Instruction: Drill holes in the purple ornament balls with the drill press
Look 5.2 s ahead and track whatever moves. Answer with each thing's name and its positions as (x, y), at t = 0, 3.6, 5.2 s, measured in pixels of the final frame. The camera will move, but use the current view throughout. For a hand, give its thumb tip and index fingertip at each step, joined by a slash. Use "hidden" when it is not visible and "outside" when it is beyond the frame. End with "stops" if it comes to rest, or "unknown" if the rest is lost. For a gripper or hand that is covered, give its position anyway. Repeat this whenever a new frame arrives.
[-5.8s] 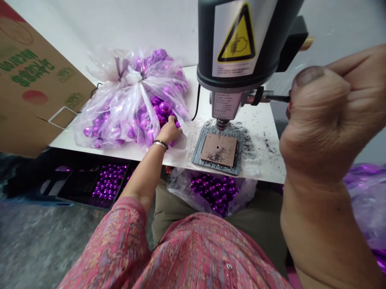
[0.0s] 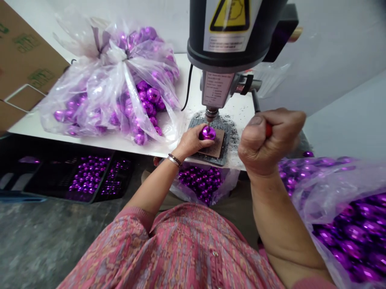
shiny purple ornament ball: hidden (153, 129) (204, 133)
left hand: (212, 142)/(209, 128) (159, 134)/(153, 120) (205, 141)/(204, 126)

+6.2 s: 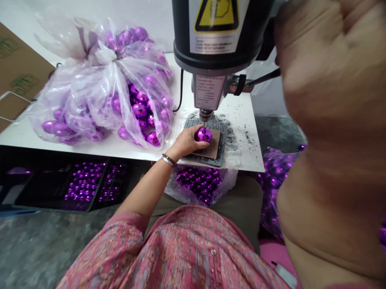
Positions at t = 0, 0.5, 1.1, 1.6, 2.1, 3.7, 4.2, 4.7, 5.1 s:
drill press feed lever with red knob: (265, 78) (254, 101) (245, 108) (267, 76) (266, 79) hidden hidden (268, 73) (254, 101)
shiny purple ornament ball: (204, 135) (204, 135) (204, 135) (198, 149) hidden hidden hidden hidden hidden
left hand: (207, 144)/(206, 129) (208, 144)/(208, 129) (208, 143)/(206, 132) (204, 162)/(203, 141) (155, 139)/(155, 134) (203, 140)/(197, 129) (206, 144)/(205, 128) stops
right hand: outside/(317, 60) (263, 107)/(256, 95) (250, 128)/(247, 119) outside/(288, 19) (315, 8)/(286, 28) unknown

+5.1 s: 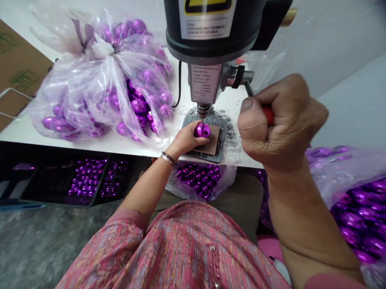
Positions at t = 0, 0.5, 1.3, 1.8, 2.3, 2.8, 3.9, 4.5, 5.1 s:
drill press feed lever with red knob: (250, 93) (248, 99) (265, 63) (266, 63) (268, 64) (270, 64) (264, 71) (251, 89) (244, 102)
shiny purple ornament ball: (203, 131) (202, 131) (197, 178) hidden hidden hidden hidden hidden hidden
shiny purple ornament ball: hidden hidden hidden hidden (165, 134) (193, 129) (201, 131) stops
left hand: (207, 140)/(205, 125) (207, 140)/(205, 124) (196, 188)/(199, 166) (157, 132)/(158, 123) (161, 129)/(165, 125) (199, 130)/(196, 126) (206, 136)/(201, 121) (208, 138)/(204, 126) (208, 137)/(204, 126)
right hand: (247, 102)/(252, 105) (243, 120)/(241, 119) outside/(277, 32) unknown

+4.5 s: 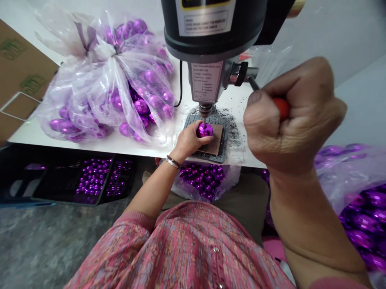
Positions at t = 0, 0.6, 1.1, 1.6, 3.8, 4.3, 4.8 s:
drill press feed lever with red knob: (255, 87) (248, 100) (270, 58) (267, 62) hidden hidden (265, 66)
shiny purple ornament ball: (205, 130) (205, 130) (203, 147) hidden hidden hidden hidden
left hand: (211, 137)/(207, 125) (211, 136)/(206, 126) (210, 160)/(206, 142) (151, 125)/(158, 119) (204, 139)/(204, 120) (208, 138)/(207, 124) (210, 139)/(208, 128)
right hand: (264, 90)/(257, 99) (241, 124)/(242, 125) outside outside/(298, 51) unknown

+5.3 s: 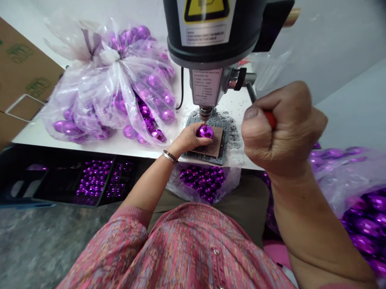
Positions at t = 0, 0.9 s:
drill press feed lever with red knob: (252, 95) (261, 77)
right hand: (253, 112)/(252, 113) (316, 35)/(290, 77)

